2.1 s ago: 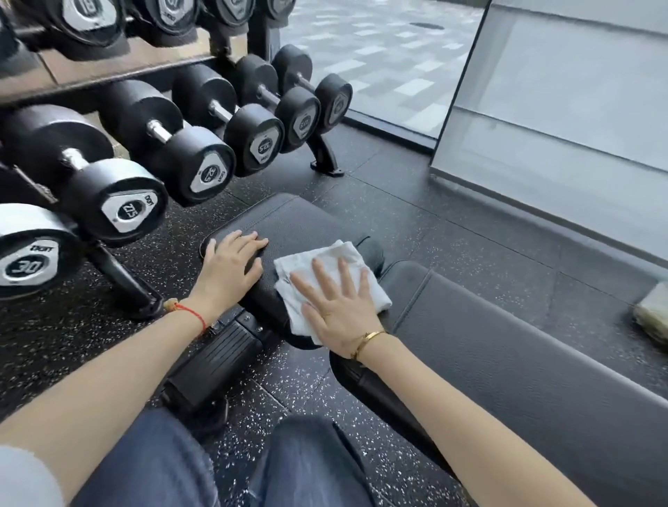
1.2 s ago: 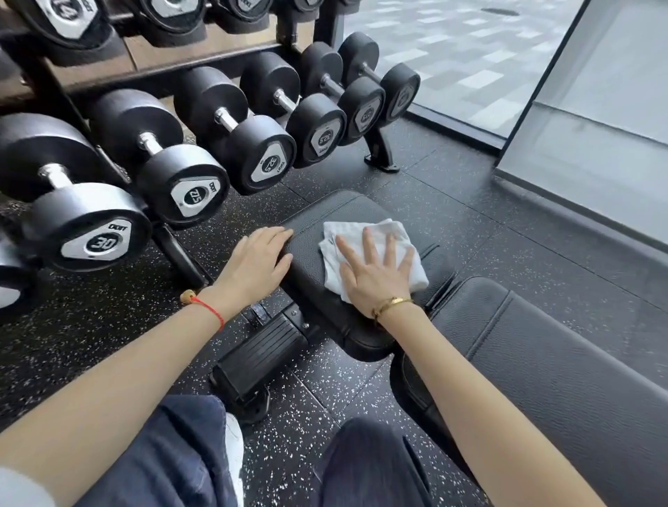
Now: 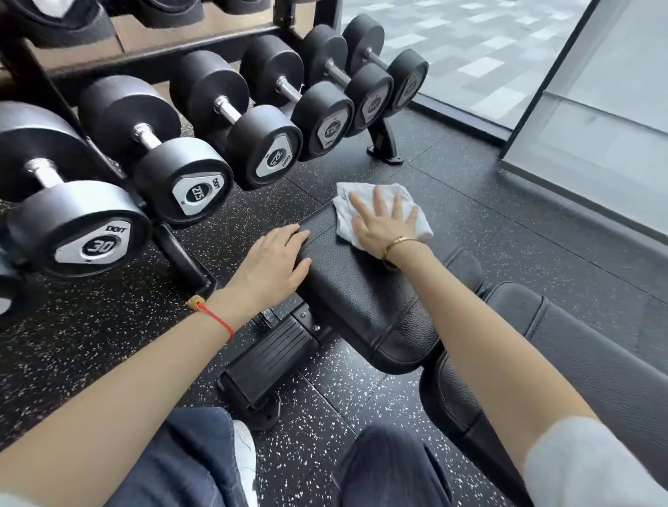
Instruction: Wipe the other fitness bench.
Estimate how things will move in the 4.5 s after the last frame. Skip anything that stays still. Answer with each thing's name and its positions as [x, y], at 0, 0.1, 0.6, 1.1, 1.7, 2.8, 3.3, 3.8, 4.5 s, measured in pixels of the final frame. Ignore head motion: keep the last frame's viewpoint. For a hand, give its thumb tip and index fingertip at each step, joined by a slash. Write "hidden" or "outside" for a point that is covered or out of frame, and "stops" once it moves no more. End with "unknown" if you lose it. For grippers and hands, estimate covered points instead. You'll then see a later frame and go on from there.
white folded towel: [380, 215] [361, 214] [397, 264] [390, 306] [469, 322] [406, 312] [387, 281] [358, 217] [402, 282]
left hand: [308, 257]/[304, 228] [308, 258]/[302, 228] [309, 260]/[301, 228] [316, 255]/[305, 228] [361, 272]/[358, 239] [320, 256]/[320, 227] [321, 256]/[319, 226] [315, 263]/[310, 230] [322, 259]/[319, 218]
right hand: [356, 217]/[352, 195] [335, 217]/[330, 195] [369, 270]/[362, 239] [359, 319]/[357, 279] [448, 328]/[441, 290] [381, 333]/[365, 296] [364, 288]/[350, 257] [334, 223]/[325, 200] [380, 295]/[366, 264]

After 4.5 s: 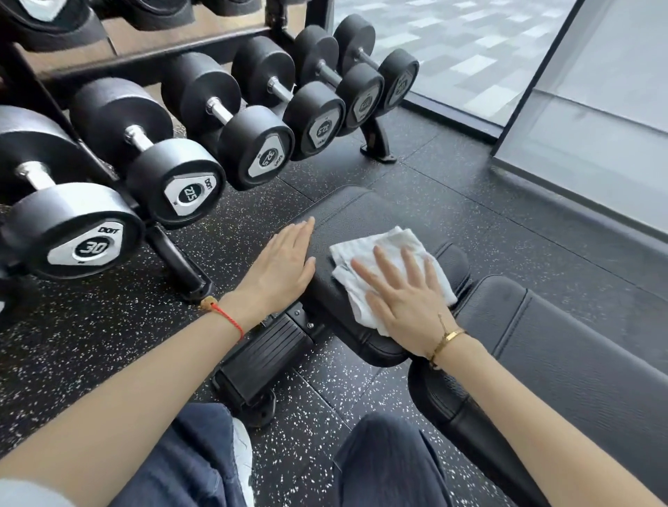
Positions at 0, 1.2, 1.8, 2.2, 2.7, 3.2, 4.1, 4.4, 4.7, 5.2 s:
white folded towel: [390, 277] [470, 328] [495, 339] [498, 308] [496, 301] [611, 412] [621, 462] [621, 416] outside outside
left hand: [312, 256]/[308, 216] [380, 281]/[381, 247] [407, 295]/[406, 259] [408, 299]/[405, 262] [408, 300]/[405, 264] [489, 361]/[495, 336] [492, 373]/[493, 342] [493, 373]/[495, 343] [526, 391]/[530, 354] [534, 398]/[537, 362]
right hand: [369, 289]/[355, 260] [448, 338]/[439, 299] [479, 353]/[471, 312] [473, 317]/[468, 283] [469, 308]/[465, 275] [580, 407]/[586, 365] [590, 458]/[599, 410] [580, 409]/[593, 369] outside outside

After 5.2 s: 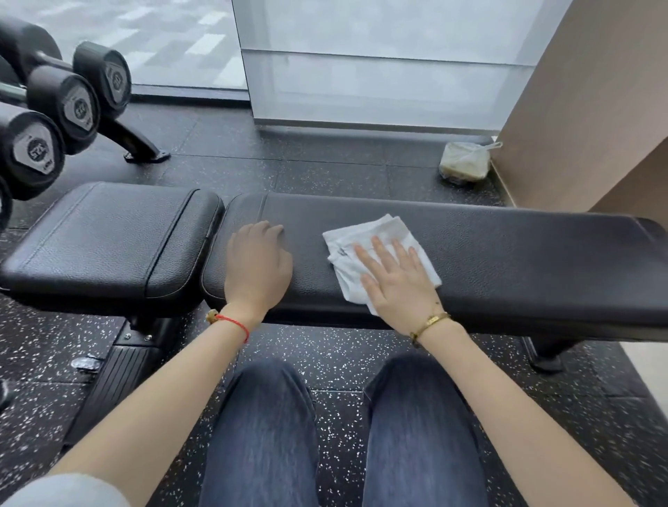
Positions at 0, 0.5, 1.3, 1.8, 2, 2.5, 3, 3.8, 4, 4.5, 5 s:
white folded towel: [380, 260] [408, 268] [571, 268] [528, 272] [589, 252] [549, 269] [512, 246] [512, 260] [567, 261] [453, 256] [375, 231]
left hand: [280, 251]/[276, 228] [303, 251]/[300, 229] [388, 255]/[384, 235] [387, 256]/[383, 235] [388, 256]/[384, 235] [386, 256]/[384, 235] [391, 256]/[386, 236] [390, 256]/[385, 236] [390, 256]/[385, 236] [373, 249]/[374, 230] [292, 246]/[286, 227]
right hand: [366, 274]/[360, 243] [390, 279]/[385, 248] [550, 269]/[551, 244] [511, 278]/[506, 250] [564, 254]/[565, 231] [532, 276]/[525, 246] [493, 256]/[485, 228] [496, 271]/[486, 244] [547, 266]/[541, 239] [437, 268]/[429, 239] [358, 241]/[353, 215]

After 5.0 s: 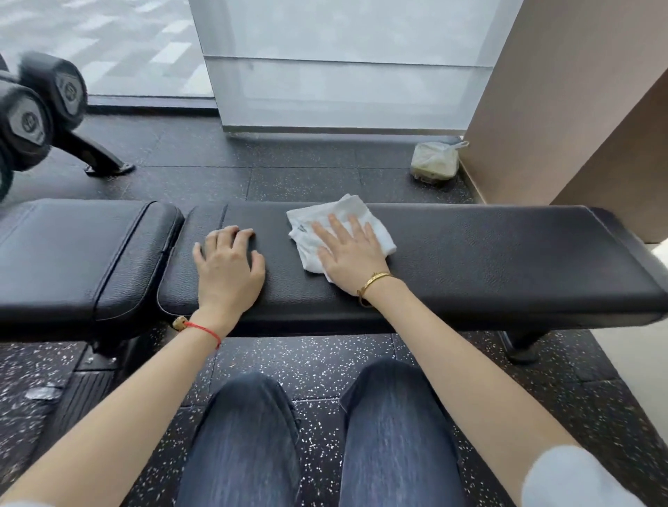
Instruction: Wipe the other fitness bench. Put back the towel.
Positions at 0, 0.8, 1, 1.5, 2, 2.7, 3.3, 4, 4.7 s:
white folded towel: [339, 234] [354, 261] [412, 238] [392, 278] [381, 241] [373, 246] [362, 250] outside hidden
left hand: [253, 255]/[248, 236] [253, 255]/[247, 235] [253, 255]/[248, 236] [256, 257]/[258, 244] [305, 262]/[304, 242] [303, 262]/[303, 240] [303, 260]/[300, 241] outside unknown
right hand: [322, 245]/[316, 220] [342, 272]/[334, 241] [392, 242]/[393, 217] [374, 287]/[369, 255] [358, 248]/[359, 221] [395, 244]/[410, 236] [372, 239]/[385, 225] outside unknown

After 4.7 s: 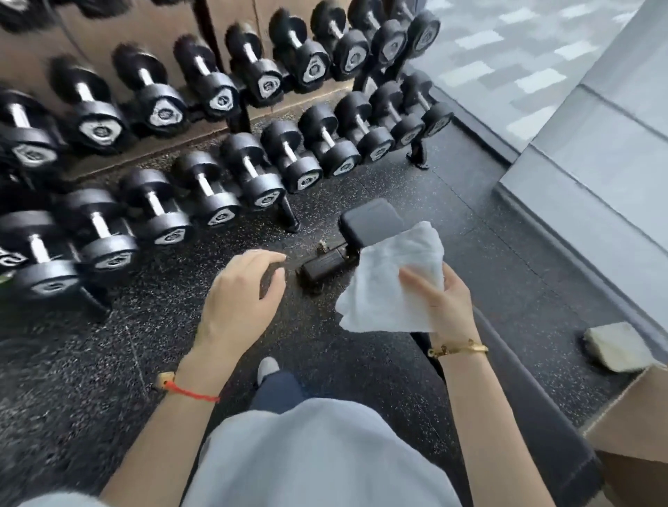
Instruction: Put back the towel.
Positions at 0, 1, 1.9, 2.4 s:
white folded towel: [394, 281] outside outside outside
left hand: [278, 273]/[283, 260] outside outside outside
right hand: [400, 270]/[406, 270] outside outside outside

